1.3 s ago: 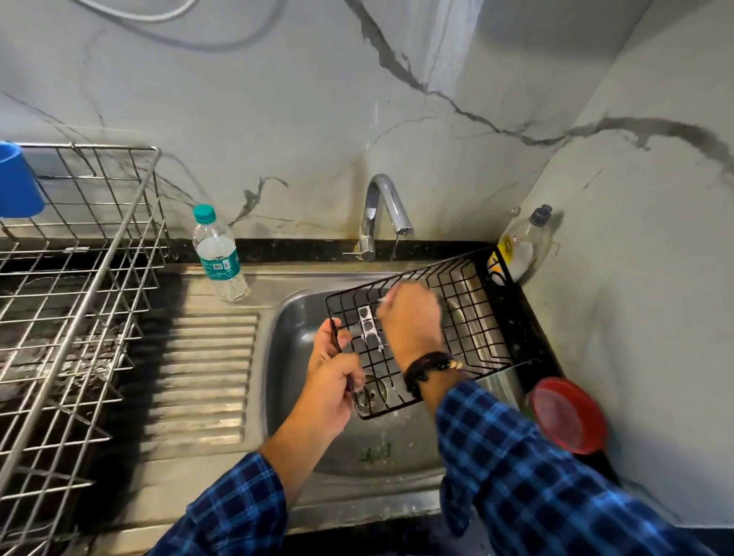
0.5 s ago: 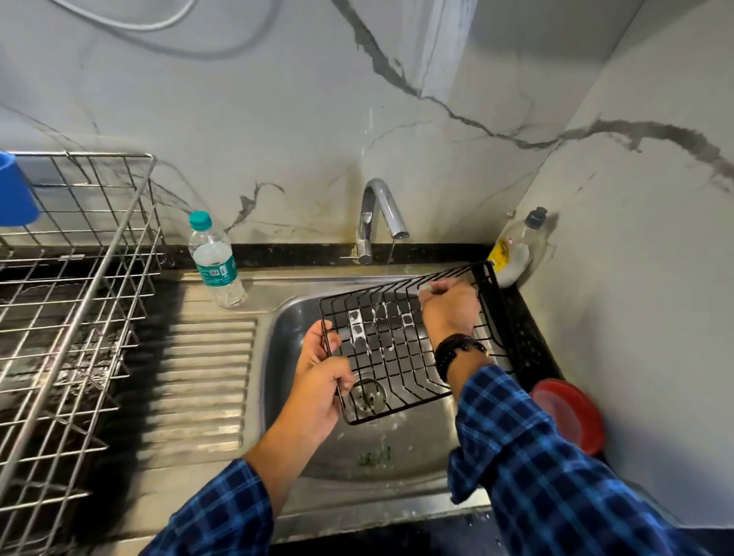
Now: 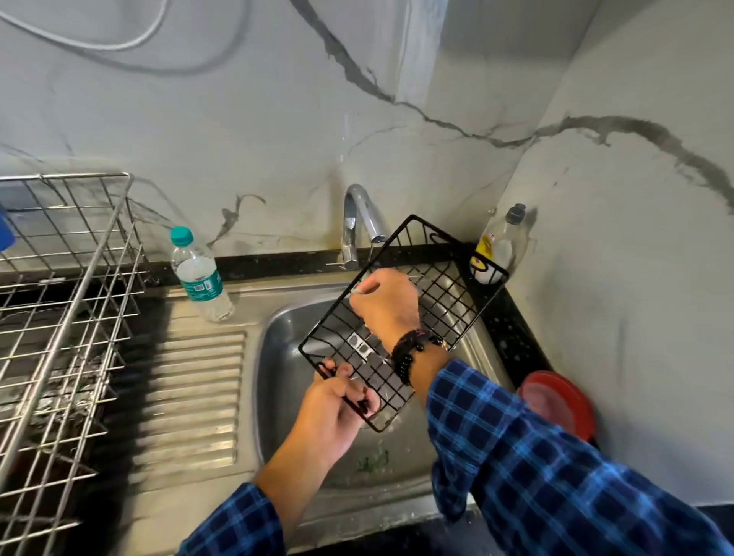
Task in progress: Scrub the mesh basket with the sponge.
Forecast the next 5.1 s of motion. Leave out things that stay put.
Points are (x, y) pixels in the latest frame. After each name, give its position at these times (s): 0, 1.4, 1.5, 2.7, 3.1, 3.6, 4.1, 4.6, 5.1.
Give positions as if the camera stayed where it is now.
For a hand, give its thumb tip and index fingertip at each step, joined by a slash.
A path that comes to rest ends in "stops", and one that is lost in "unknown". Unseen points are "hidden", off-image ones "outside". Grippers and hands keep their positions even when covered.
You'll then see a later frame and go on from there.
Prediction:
black wire mesh basket: (407, 315) (420, 300) (427, 301) (358, 346) (381, 354) (387, 344) (380, 329) (398, 314) (397, 313)
small green sponge: hidden hidden (357, 299) (417, 322) (403, 322) (420, 326) (388, 341) (347, 361) hidden
left hand: (361, 407)/(341, 370) (379, 402)/(354, 361) (377, 399)/(350, 355) (367, 325)/(335, 314) (361, 284)/(367, 315) (361, 282)/(362, 317) (323, 287)/(337, 318) (294, 296)/(318, 323) (284, 292)/(309, 320)
right hand: (354, 298)/(355, 294) (350, 320)/(357, 316) (368, 300)/(370, 296) (434, 329)/(433, 328) (420, 337)/(404, 318) (438, 332)/(419, 301) (414, 342)/(408, 344) (361, 363)/(349, 355) (338, 359)/(328, 355)

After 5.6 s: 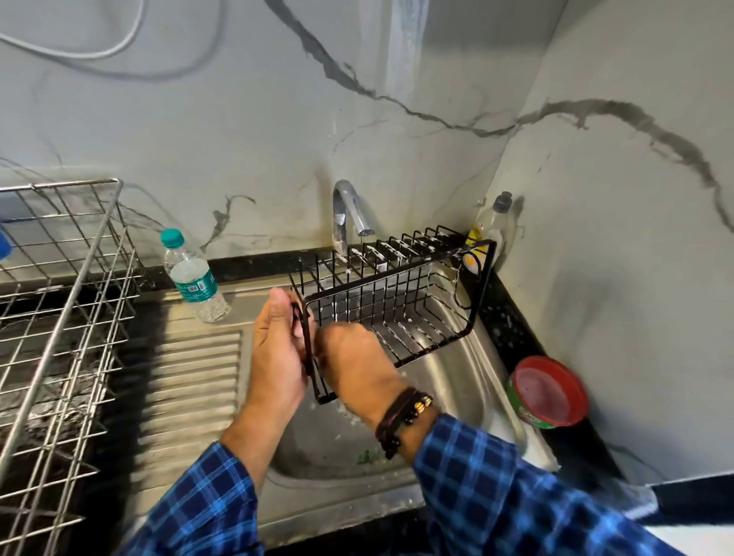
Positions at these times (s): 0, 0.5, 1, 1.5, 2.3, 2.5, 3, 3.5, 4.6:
black wire mesh basket: (392, 304) (373, 303) (359, 310) (365, 308) (378, 349) (382, 344) (397, 346) (411, 342) (379, 305)
small green sponge: hidden hidden (413, 341) (425, 322) (425, 331) (415, 366) (403, 374) (393, 381) (356, 356)
left hand: (275, 288)/(305, 311) (258, 287)/(277, 311) (257, 304)/(280, 326) (273, 344)/(289, 339) (404, 292)/(385, 292) (409, 279)/(386, 293) (424, 273)/(403, 286) (417, 276)/(405, 289) (356, 252)/(354, 260)
right hand: (329, 351)/(318, 348) (336, 363)/(325, 359) (408, 328)/(410, 334) (442, 302)/(435, 314) (429, 316)/(437, 305) (414, 348)/(418, 345) (418, 380)/(420, 358) (399, 377)/(391, 367) (346, 360)/(342, 359)

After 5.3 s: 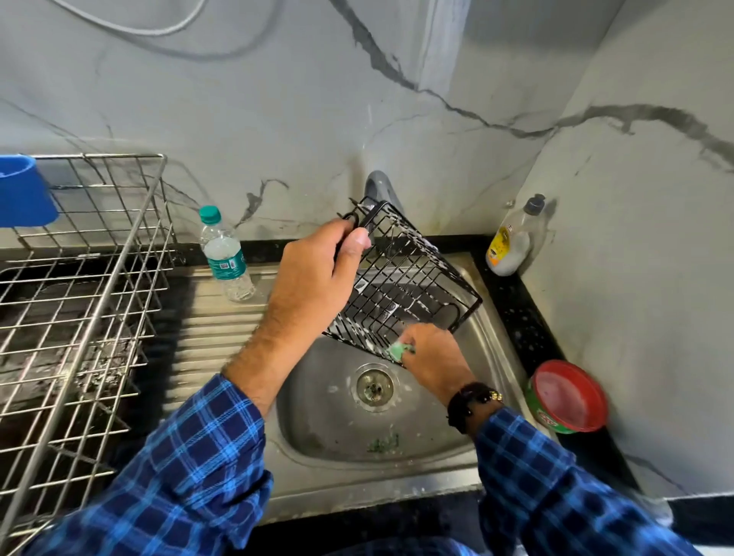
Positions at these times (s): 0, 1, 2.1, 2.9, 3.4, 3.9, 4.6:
black wire mesh basket: (397, 284) (407, 290) (399, 317) (408, 319) (400, 319) (408, 319) (441, 324)
small green sponge: (399, 351) hidden (434, 336) (466, 300) (427, 282) (457, 298) (473, 323)
left hand: (358, 228)/(363, 239) (403, 223)/(395, 235) (375, 225)/(365, 238) (389, 284)/(382, 298) (380, 293)/(371, 301) (364, 295)/(363, 306) (404, 313)/(395, 326)
right hand: (399, 348)/(396, 350) (439, 335)/(428, 314) (455, 371)/(446, 337) (454, 301)/(447, 299) (429, 281)/(426, 276) (448, 294)/(443, 293) (476, 325)/(467, 329)

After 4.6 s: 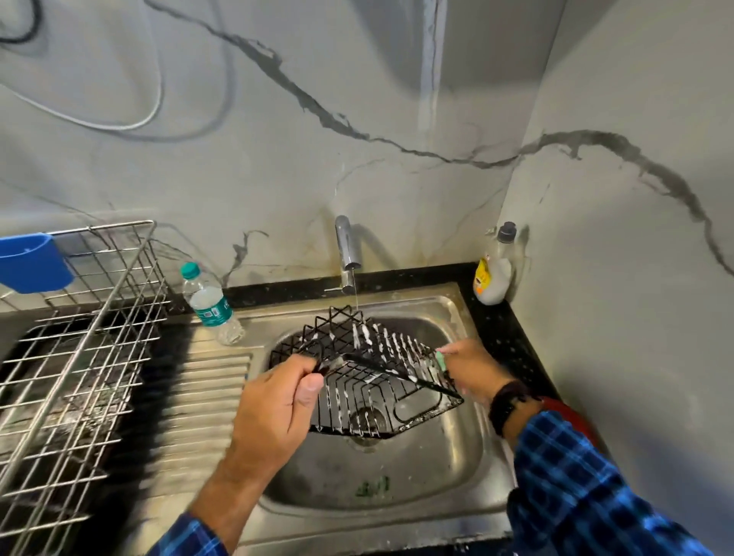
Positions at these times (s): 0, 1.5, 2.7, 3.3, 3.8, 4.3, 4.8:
black wire mesh basket: (361, 373) (350, 364) (330, 358) (329, 356) (333, 376) (334, 389) (320, 387)
small green sponge: (440, 361) hidden (370, 325) (349, 359) (299, 371) hidden hidden
left hand: (315, 366)/(321, 376) (249, 335)/(278, 346) (229, 324)/(265, 337) (223, 324)/(259, 347) (222, 335)/(259, 355) (226, 330)/(271, 347) (234, 332)/(266, 357)
right hand: (445, 363)/(433, 368) (416, 345)/(423, 326) (385, 340)/(369, 327) (353, 358)/(343, 360) (302, 364)/(292, 365) (261, 351)/(247, 343) (304, 327)/(298, 323)

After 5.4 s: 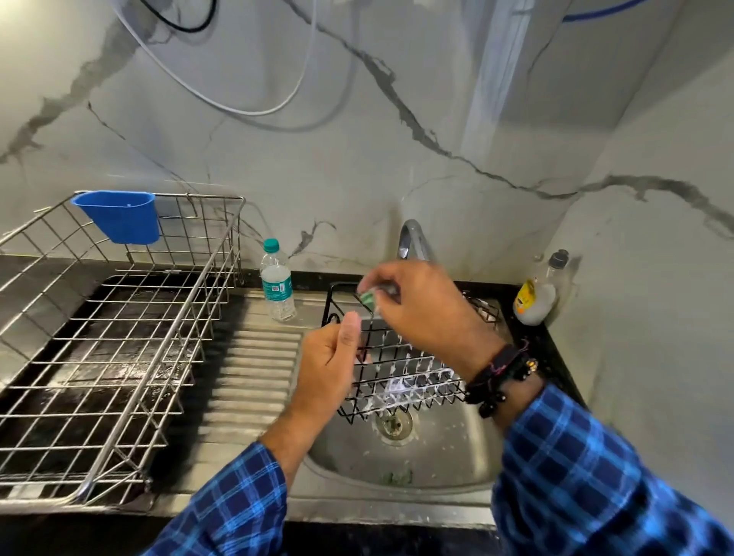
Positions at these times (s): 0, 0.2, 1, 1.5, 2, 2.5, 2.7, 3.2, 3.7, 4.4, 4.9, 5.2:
black wire mesh basket: (407, 355) (404, 356) (401, 350) (387, 348) (408, 361) (404, 347) (395, 343) (397, 350) (396, 341) (394, 329) (392, 328) (379, 376)
small green sponge: (369, 299) (388, 310) (383, 290) (408, 328) (492, 308) (482, 309) (439, 324) (483, 295) (485, 313) (468, 318) (460, 389) (507, 410)
left hand: (353, 311)/(348, 359) (349, 317)/(355, 361) (370, 312)/(360, 361) (372, 305)/(367, 352) (313, 307)/(341, 345) (304, 303)/(325, 322) (309, 310)/(331, 322) (297, 322)/(323, 338) (307, 325)/(325, 345) (320, 348)/(327, 360) (312, 342)/(320, 356) (296, 343)/(315, 363)
right hand: (379, 287)/(362, 287) (389, 298)/(382, 301) (376, 285)/(367, 283) (397, 335)/(391, 332) (497, 304)/(492, 302) (487, 309)/(484, 309) (457, 339)/(453, 339) (500, 306)/(491, 295) (506, 325)/(500, 316) (469, 338)/(469, 342) (469, 413)/(463, 409) (582, 443)/(579, 444)

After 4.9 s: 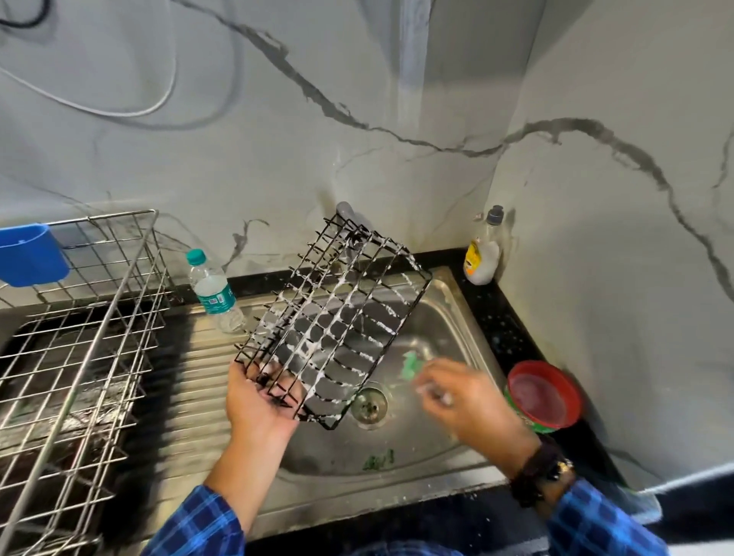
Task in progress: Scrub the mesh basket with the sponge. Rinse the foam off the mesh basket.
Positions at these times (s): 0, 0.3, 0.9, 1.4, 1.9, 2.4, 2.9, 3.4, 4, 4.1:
black wire mesh basket: (333, 321) (330, 371) (355, 327) (367, 307) (365, 302) (366, 305) (369, 285) (388, 292) (415, 274) (418, 274)
small green sponge: (413, 367) (463, 375) (542, 388) (542, 388) (542, 388) (542, 388) (542, 388) (542, 388) hidden hidden
left hand: (250, 353)/(257, 368) (234, 358)/(256, 374) (280, 310)/(298, 319) (307, 292)/(314, 303) (304, 284)/(309, 300) (320, 275)/(331, 297) (315, 269)/(333, 299) (335, 286)/(351, 296) (370, 276)/(363, 272) (367, 274)/(355, 269)
right hand: (420, 390)/(414, 388) (538, 390)/(536, 391) (405, 295)/(409, 271) (361, 294)/(365, 268) (374, 299)/(380, 270) (348, 276)/(361, 272) (347, 294)/(358, 296) (362, 311)/(365, 298) (396, 316)/(392, 303) (393, 314)/(390, 302)

